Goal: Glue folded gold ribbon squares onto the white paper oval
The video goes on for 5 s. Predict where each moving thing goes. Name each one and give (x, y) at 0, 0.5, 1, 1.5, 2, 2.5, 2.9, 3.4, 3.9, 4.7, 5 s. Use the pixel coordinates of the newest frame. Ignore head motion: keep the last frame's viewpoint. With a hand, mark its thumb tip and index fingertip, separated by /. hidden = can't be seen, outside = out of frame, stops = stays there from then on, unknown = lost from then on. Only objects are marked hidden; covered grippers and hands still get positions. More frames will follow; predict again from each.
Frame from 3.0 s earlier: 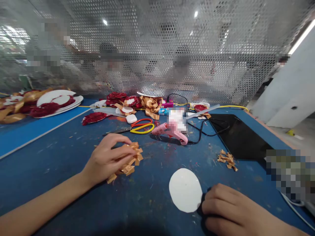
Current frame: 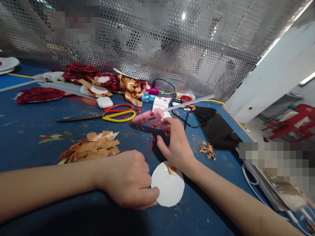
left hand: (156, 200)/(149, 191) (156, 197)/(143, 193) (134, 137)/(134, 138) (139, 140)/(142, 136) (138, 141)/(140, 140) (137, 143)/(139, 141) (138, 144)/(137, 143) (137, 143)/(137, 142) (136, 144)/(136, 144) (129, 143)/(127, 149) (134, 149)/(127, 153)
right hand: (162, 137)/(161, 121) (149, 130)/(155, 121) (143, 134)/(155, 125) (142, 138)/(153, 124) (141, 140)/(153, 123) (142, 141)/(151, 124) (141, 142)/(150, 122) (141, 140)/(147, 125) (141, 142)/(142, 123) (147, 136)/(150, 122) (152, 133)/(152, 123)

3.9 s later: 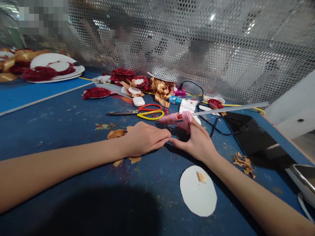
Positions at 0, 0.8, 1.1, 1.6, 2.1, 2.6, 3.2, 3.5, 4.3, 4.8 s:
pink hot glue gun: (180, 120) (179, 120) (182, 121) (210, 125) (235, 162) (277, 162) (266, 159) (274, 157) (267, 158) (261, 156)
left hand: (168, 139)/(166, 139) (162, 138)/(158, 143) (166, 144)/(158, 147) (169, 156)/(159, 153) (169, 155)/(163, 152) (179, 154)/(180, 155) (206, 202)/(201, 193) (189, 162)/(190, 157) (190, 160)/(191, 160) (172, 131)/(174, 143)
right hand: (171, 138)/(173, 121) (175, 133)/(179, 120) (180, 132)/(180, 122) (201, 132)/(205, 138) (230, 174)/(237, 182) (260, 173)/(271, 183) (245, 172)/(254, 180) (248, 168)/(259, 178) (243, 169)/(254, 180) (240, 167)/(249, 176)

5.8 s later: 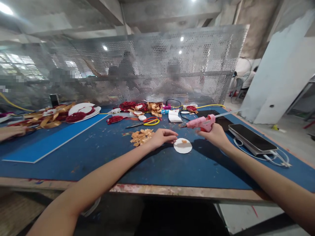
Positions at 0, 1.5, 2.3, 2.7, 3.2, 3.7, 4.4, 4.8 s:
left hand: (178, 138)/(178, 136) (171, 128)/(168, 133) (169, 130)/(168, 130) (165, 127)/(166, 129) (171, 132)/(169, 131) (173, 133)/(170, 130) (172, 134)/(170, 131) (168, 130)/(170, 129)

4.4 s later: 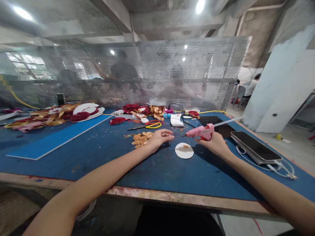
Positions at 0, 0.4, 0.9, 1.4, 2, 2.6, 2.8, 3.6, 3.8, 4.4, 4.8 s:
left hand: (175, 138)/(172, 135) (170, 134)/(172, 133) (173, 135)/(170, 132) (169, 132)/(171, 132) (168, 131)/(166, 132) (171, 132)/(166, 133) (168, 129)/(164, 132) (164, 130)/(164, 126) (163, 129)/(162, 127) (171, 138)/(175, 139) (187, 147)/(186, 146)

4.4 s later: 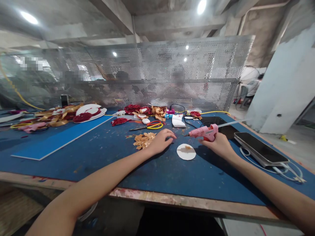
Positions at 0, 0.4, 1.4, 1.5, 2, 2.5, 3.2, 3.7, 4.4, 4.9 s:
pink hot glue gun: (206, 132) (209, 129) (212, 127) (212, 127) (210, 128) (210, 128) (207, 133) (208, 132) (206, 133) (204, 135)
folded gold ribbon square: (188, 147) (188, 147) (190, 148) (190, 148) (187, 147) (180, 136) (181, 138) (183, 139) (185, 141) (185, 141)
left hand: (173, 139)/(177, 140) (189, 148)/(188, 147) (188, 148)/(188, 151) (187, 148)/(187, 150) (189, 150)/(189, 151) (183, 137)/(177, 136) (180, 135)/(183, 136) (183, 139)/(181, 137) (170, 126)/(185, 136) (169, 126)/(186, 136)

